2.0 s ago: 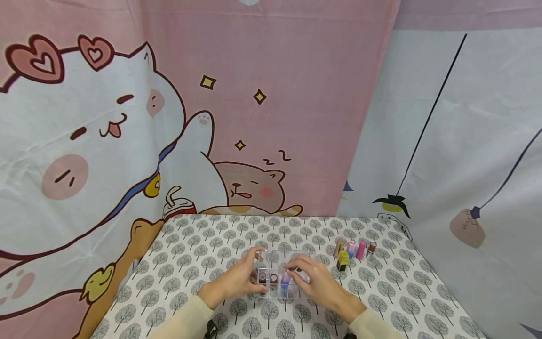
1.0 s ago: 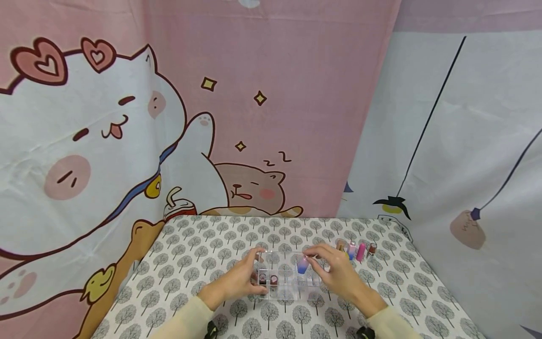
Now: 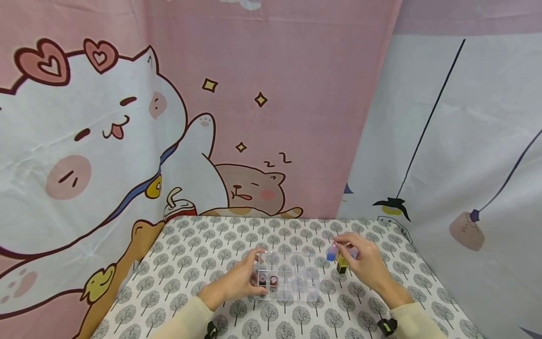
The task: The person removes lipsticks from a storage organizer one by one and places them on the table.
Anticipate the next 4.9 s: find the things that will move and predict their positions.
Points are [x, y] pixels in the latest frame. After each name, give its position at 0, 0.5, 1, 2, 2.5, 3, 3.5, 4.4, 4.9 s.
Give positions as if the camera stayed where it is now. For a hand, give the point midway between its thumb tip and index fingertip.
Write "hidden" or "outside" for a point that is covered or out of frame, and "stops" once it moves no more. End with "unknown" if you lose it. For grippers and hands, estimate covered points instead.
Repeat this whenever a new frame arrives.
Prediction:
blue and pink gradient lipstick: [332, 252] [346, 249] [353, 251] [354, 260] [354, 263] stops
right hand: [342, 245] [357, 241] [364, 241] [365, 251] [363, 256] [362, 256] [360, 255] [328, 257] [297, 268]

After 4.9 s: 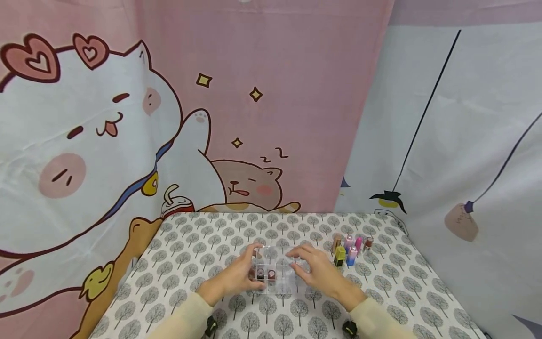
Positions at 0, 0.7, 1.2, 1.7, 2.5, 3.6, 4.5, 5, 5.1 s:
dark red lipstick with silver trim: [272, 277] [272, 277] [271, 276] [272, 276] [272, 275] [278, 270] [292, 260] [302, 255] [305, 254]
right hand: [294, 262] [270, 274] [270, 277] [271, 277] [274, 276] [281, 264] [296, 258] [306, 253] [308, 252]

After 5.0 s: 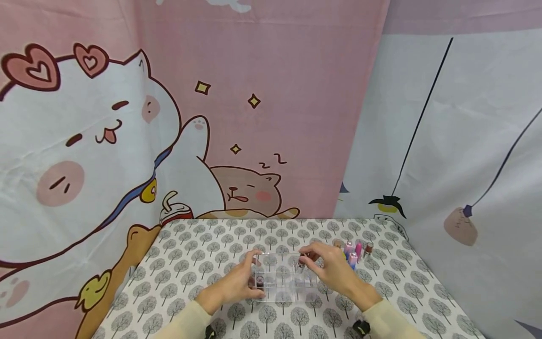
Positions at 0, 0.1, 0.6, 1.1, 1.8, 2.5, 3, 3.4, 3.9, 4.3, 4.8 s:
dark red lipstick with silver trim: [302, 261] [305, 260] [314, 256] [327, 251] [347, 246] [362, 243] [368, 248] [365, 253] [364, 255] stops
right hand: [306, 258] [308, 257] [319, 254] [333, 248] [353, 242] [370, 238] [374, 242] [373, 246] [371, 250] [369, 253] [369, 255]

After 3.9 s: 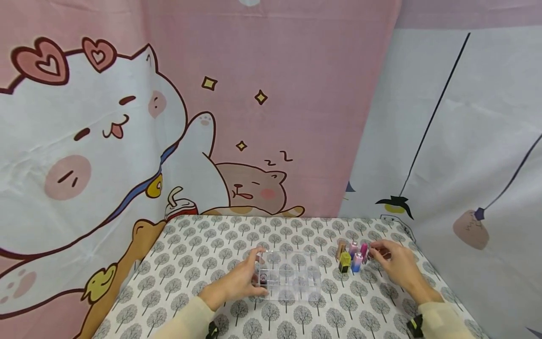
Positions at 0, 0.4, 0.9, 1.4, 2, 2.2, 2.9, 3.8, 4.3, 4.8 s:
right hand: [377, 251] [375, 254] [374, 256] [374, 257] [376, 252] [375, 250] [357, 248] [331, 254] [307, 262] [286, 271]

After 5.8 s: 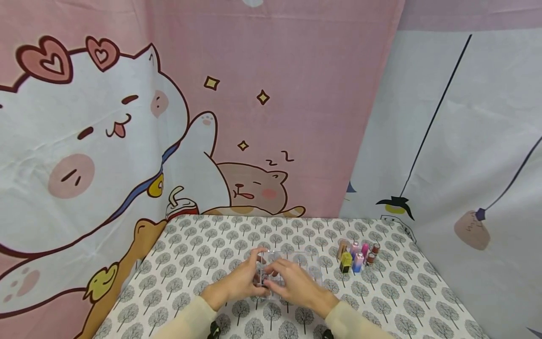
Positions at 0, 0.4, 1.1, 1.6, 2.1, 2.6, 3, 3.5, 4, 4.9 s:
black lipstick: [265, 281] [265, 280] [266, 281] [266, 281] [268, 279] [274, 274] [284, 268] [300, 262] [318, 256] [354, 249]
right hand: [269, 279] [269, 279] [270, 280] [270, 279] [274, 273] [281, 266] [292, 259] [309, 253] [328, 248] [366, 240]

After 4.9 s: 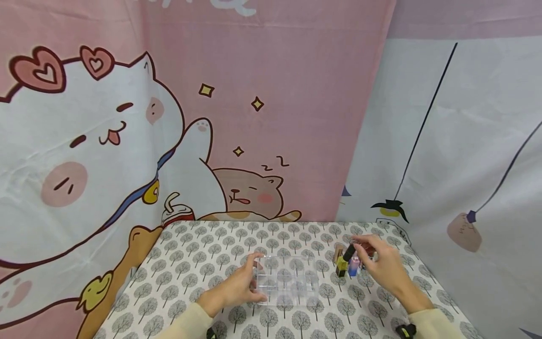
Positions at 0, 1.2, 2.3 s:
black lipstick: [349, 252] [380, 253] [376, 264]
right hand: [361, 244] [390, 245] [384, 258]

